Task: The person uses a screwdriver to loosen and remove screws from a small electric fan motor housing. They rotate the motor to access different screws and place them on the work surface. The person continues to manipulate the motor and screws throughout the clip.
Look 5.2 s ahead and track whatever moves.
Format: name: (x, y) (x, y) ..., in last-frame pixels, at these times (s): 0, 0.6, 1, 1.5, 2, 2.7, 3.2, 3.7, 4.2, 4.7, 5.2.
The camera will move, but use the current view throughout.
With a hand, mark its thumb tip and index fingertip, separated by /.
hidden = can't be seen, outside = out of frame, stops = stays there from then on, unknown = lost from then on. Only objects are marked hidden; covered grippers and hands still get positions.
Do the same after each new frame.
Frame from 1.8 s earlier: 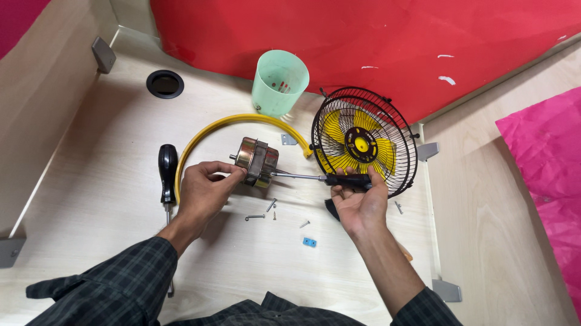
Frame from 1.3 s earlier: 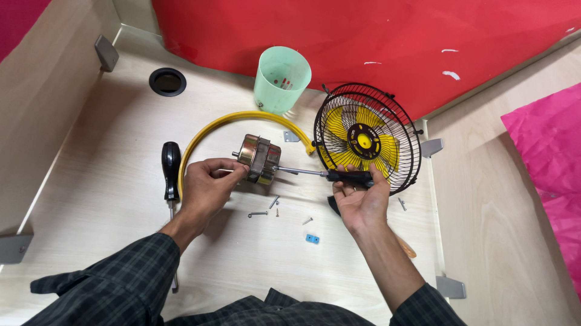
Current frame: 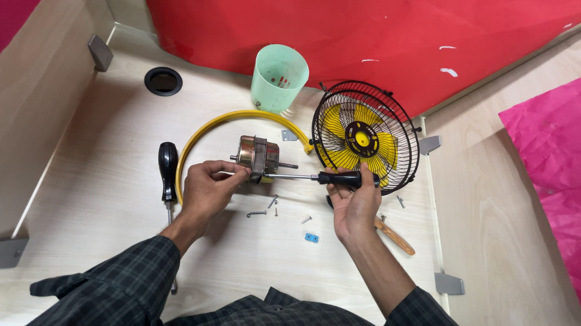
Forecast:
black-handled screwdriver: (325, 177) (327, 179) (325, 178) (322, 184) (322, 186) (332, 193) (299, 196) (298, 187) stops
right hand: (367, 167)/(356, 172) (368, 165)/(352, 171) (358, 169)/(365, 178) (354, 177)/(356, 184) (348, 177)/(351, 182) (354, 153)/(354, 155) (264, 179)/(268, 168) (260, 176)/(269, 168) (261, 176)/(270, 172) stops

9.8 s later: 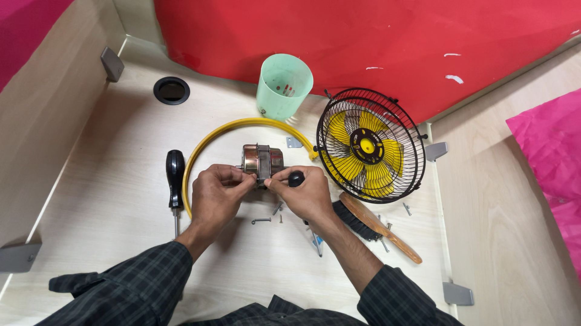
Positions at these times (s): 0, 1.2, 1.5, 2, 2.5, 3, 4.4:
black-handled screwdriver: (302, 197) (320, 201) (330, 175) (329, 179) (329, 179) (327, 179) (330, 186)
right hand: (268, 184)/(273, 185) (318, 157)/(319, 151) (361, 155)/(369, 152) (364, 164)/(375, 161) (365, 167)/(376, 163) (362, 169)/(363, 169) (361, 175)/(362, 176)

